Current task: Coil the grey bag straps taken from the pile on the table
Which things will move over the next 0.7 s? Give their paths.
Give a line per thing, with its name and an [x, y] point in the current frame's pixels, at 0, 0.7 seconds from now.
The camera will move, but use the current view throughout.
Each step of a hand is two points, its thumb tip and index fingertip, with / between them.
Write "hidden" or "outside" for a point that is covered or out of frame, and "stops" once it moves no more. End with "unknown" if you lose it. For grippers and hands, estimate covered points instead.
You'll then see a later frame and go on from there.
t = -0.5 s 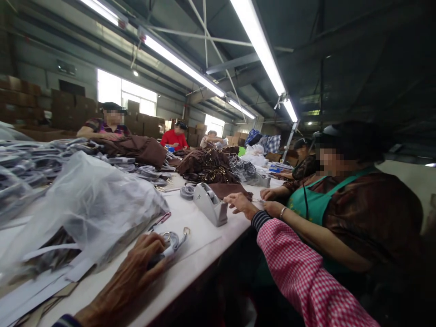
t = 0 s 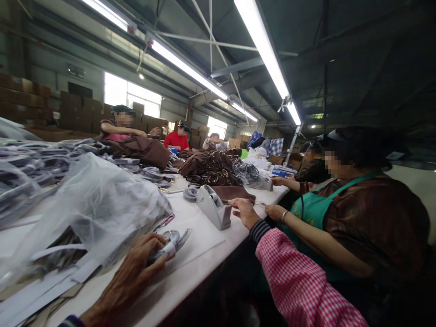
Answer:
grey plastic-wrapped bag strap: [168, 244] [161, 237]
left hand: [171, 251]/[167, 255] [160, 239]/[160, 245]

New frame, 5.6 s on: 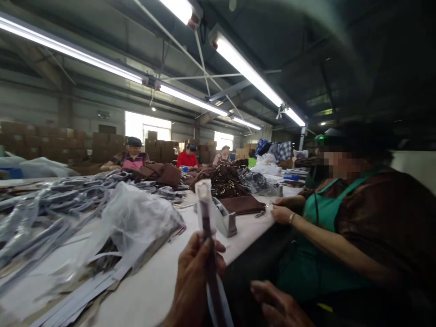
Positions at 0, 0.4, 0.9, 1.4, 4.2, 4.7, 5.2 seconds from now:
grey plastic-wrapped bag strap: [210, 254] [253, 299] [217, 281] [215, 270] [211, 257] [207, 247] [203, 237]
left hand: [216, 235]/[215, 235] [253, 298]/[259, 310] [223, 277]/[215, 298] [209, 280]/[201, 294] [205, 235]/[212, 247] unknown
right hand: [253, 288]/[249, 271] [239, 258]/[242, 271] [215, 274]/[217, 263] [220, 276]/[228, 272] unknown

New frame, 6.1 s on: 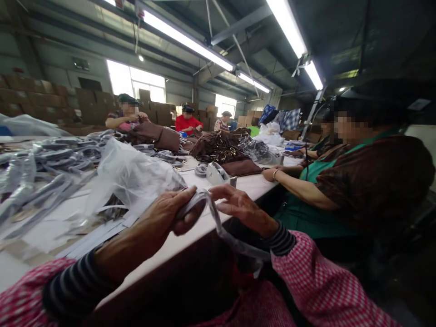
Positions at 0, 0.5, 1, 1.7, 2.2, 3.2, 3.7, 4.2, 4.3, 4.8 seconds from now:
grey plastic-wrapped bag strap: [199, 205] [206, 186] [181, 218] [173, 228] [179, 226] [174, 216] [176, 217] [169, 213] [174, 213] [169, 195]
left hand: [199, 188]/[190, 221] [211, 175]/[210, 179] [191, 236]/[181, 231] [178, 242]/[170, 238] [173, 234]/[175, 233] [172, 228]/[175, 228] [174, 228]/[180, 223] [171, 228]/[179, 223] [175, 226]/[180, 223] [167, 200]/[158, 212]
right hand: [213, 208]/[207, 195] [206, 223]/[198, 221] [207, 225]/[205, 219] [190, 221]/[193, 221] [187, 221]/[183, 224] [183, 224]/[175, 221] [184, 220]/[180, 221] [184, 225]/[177, 218] [184, 226]/[176, 217] [201, 182]/[198, 185]

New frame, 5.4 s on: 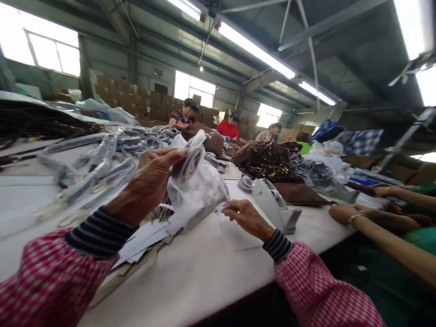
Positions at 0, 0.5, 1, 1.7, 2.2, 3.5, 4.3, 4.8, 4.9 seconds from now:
grey plastic-wrapped bag strap: [190, 158] [183, 161] [180, 155] [199, 173] [221, 204] [229, 244] [225, 233] [228, 237] [230, 234]
white and brown paper strip: hidden [153, 256] [161, 226] [211, 221] [240, 241] [235, 245] [228, 231] [231, 232] [233, 235]
left hand: [196, 155]/[192, 160] [192, 151]/[184, 162] [187, 142]/[181, 155] [207, 163]/[200, 175] [228, 195]/[221, 203] [227, 250]/[232, 243] [229, 248]/[228, 246] unknown
right hand: [223, 211]/[221, 217] [155, 242]/[155, 243] [165, 231]/[159, 232] [210, 224]/[217, 231] [235, 244]/[240, 247] [235, 248]/[232, 253] [231, 241]/[231, 244] [234, 240]/[237, 244] [235, 234]/[238, 236]

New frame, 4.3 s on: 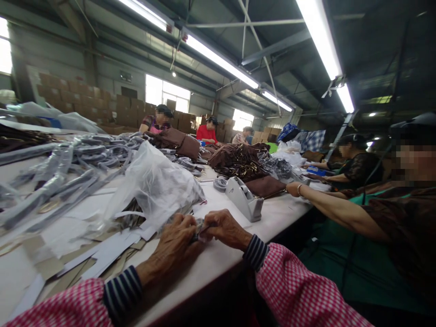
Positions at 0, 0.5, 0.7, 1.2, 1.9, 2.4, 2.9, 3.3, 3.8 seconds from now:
grey plastic-wrapped bag strap: [198, 229] [199, 231] [200, 228] [199, 222] [202, 217] [201, 218] [198, 212] stops
white and brown paper strip: [201, 227] [202, 226] [203, 228] [198, 220] [201, 220] [199, 222] [195, 213] [201, 213] [200, 215]
right hand: [203, 235]/[203, 238] [205, 232]/[207, 235] [205, 228]/[208, 228] [207, 242]/[197, 216] [264, 191]/[260, 192] [255, 190]/[255, 193] [259, 203]/[264, 209] [236, 220]/[237, 225] [203, 218]/[209, 230]

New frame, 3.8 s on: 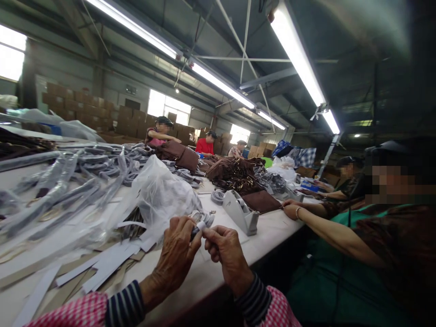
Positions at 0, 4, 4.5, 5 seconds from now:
grey plastic-wrapped bag strap: hidden [212, 262] [240, 273] [252, 259]
left hand: [200, 229]/[199, 235] [221, 226]/[223, 231] [231, 218]/[227, 223] [249, 209]/[243, 208]

